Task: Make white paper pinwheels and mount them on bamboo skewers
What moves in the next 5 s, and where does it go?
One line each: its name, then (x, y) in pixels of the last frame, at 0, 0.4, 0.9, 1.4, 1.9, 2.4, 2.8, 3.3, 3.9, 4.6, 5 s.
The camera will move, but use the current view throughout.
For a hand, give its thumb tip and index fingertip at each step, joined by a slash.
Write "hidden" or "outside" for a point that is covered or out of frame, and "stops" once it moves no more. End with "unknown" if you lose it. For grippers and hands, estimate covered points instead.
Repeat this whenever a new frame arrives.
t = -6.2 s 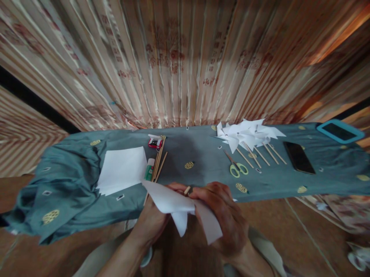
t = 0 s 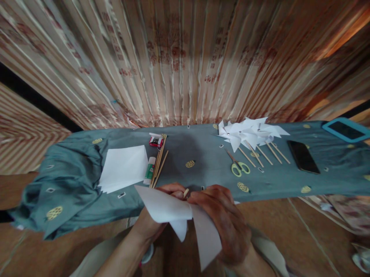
left hand: (186, 193)/(187, 199) (188, 194)/(187, 194) (184, 193)/(182, 190) (184, 197)/(181, 197) (184, 198)/(184, 199) (184, 199)/(186, 200) (184, 196)/(186, 201) (184, 198)/(186, 203) (186, 200)/(187, 204) (185, 195)/(188, 196) (184, 196)/(187, 197)
right hand: (203, 211)/(191, 194) (199, 210)/(192, 195) (193, 204)/(189, 192) (193, 208)/(186, 193) (199, 212)/(189, 194) (197, 214)/(187, 196) (196, 214)/(188, 196) (198, 216)/(188, 196) (197, 216)/(188, 197) (199, 215)/(189, 199) (195, 213)/(187, 196)

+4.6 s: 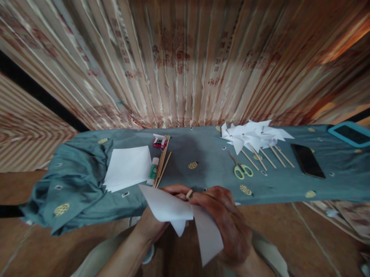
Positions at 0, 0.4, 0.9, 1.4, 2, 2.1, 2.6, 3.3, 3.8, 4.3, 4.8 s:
white paper pinwheel on a bamboo skewer: (190, 212) (190, 211) (190, 212) (190, 213) (189, 212) (188, 207) (187, 184) (188, 184) (192, 183) stops
left hand: (189, 196)/(192, 196) (188, 196)/(191, 198) (189, 197)/(192, 199) (190, 199)/(192, 200) (189, 202)/(191, 203) (189, 198)/(191, 200) (188, 190)/(186, 188) (190, 187)/(188, 186) (183, 175)/(191, 179) (195, 187)/(192, 183) (191, 183)/(188, 184)
right hand: (204, 215)/(194, 199) (200, 213)/(192, 196) (198, 213)/(194, 198) (199, 215)/(193, 199) (199, 211)/(194, 198) (197, 202)/(194, 193) (190, 186)/(191, 180) (190, 187)/(190, 189) (194, 185)/(193, 186) (191, 184)/(189, 181) (190, 185)/(187, 181)

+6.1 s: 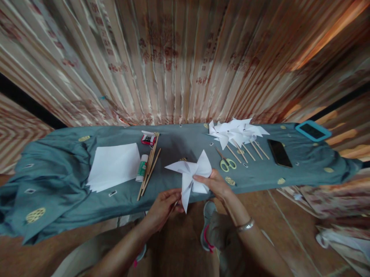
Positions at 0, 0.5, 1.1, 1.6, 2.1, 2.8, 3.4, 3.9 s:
white paper pinwheel on a bamboo skewer: (191, 175) (184, 185) (176, 186) stops
left hand: (185, 193)/(186, 196) (184, 205)/(182, 218) (177, 206)/(179, 214) (176, 207)/(179, 209) (177, 205)/(178, 212) (176, 204)/(180, 210) (176, 205)/(178, 215) (176, 203)/(179, 214)
right hand: (193, 178)/(191, 175) (185, 187)/(186, 186) (176, 188)/(180, 186) stops

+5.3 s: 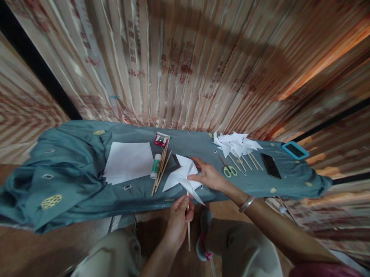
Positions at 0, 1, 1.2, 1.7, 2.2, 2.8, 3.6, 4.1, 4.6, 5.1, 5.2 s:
white paper pinwheel on a bamboo skewer: (186, 178) (209, 145) (208, 142) (211, 137) (222, 147) (222, 148) (223, 148) (223, 149) (222, 149) (225, 151) (230, 152)
left hand: (192, 194)/(192, 199) (200, 164)/(197, 166) (198, 161)/(195, 162) (196, 169)/(194, 166) (200, 178)/(198, 175) (202, 178)/(199, 176) (201, 176)/(199, 173) (199, 176)/(198, 178) (199, 176)/(199, 174) (200, 179)/(200, 179) (203, 180)/(202, 181)
right hand: (188, 178)/(189, 158) (205, 174)/(200, 180) (191, 189)/(189, 190) (190, 183)/(189, 187) (221, 160)/(220, 150) (214, 163)/(209, 160) (213, 166)/(207, 162) (232, 163)/(228, 154) (214, 176)/(204, 166) (227, 168)/(224, 154) (225, 169)/(221, 155)

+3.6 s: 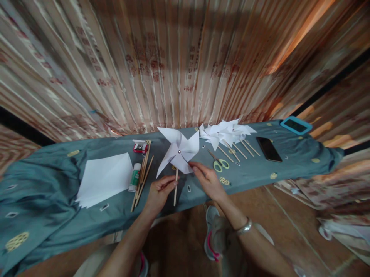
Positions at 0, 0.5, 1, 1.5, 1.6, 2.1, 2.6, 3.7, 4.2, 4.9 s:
white paper pinwheel on a bamboo skewer: (179, 152) (180, 154) (180, 154) (184, 156) (188, 157) (182, 154) (187, 156) (207, 122) (211, 133) (207, 136)
left hand: (179, 182)/(179, 179) (177, 183)/(178, 185) (177, 183)/(180, 180) (179, 185)/(181, 185) (182, 186)/(183, 187) (177, 183)/(180, 183) (181, 185)/(183, 182) (187, 176)/(185, 171) (176, 179)/(176, 174) (163, 184)/(164, 179)
right hand: (193, 168)/(187, 164) (210, 162)/(205, 153) (196, 178)/(184, 170) (208, 167)/(203, 152) (209, 168)/(202, 153) (196, 187)/(185, 187) (205, 173)/(195, 164) (208, 164)/(207, 169) (228, 156)/(228, 159) (226, 155)/(230, 159)

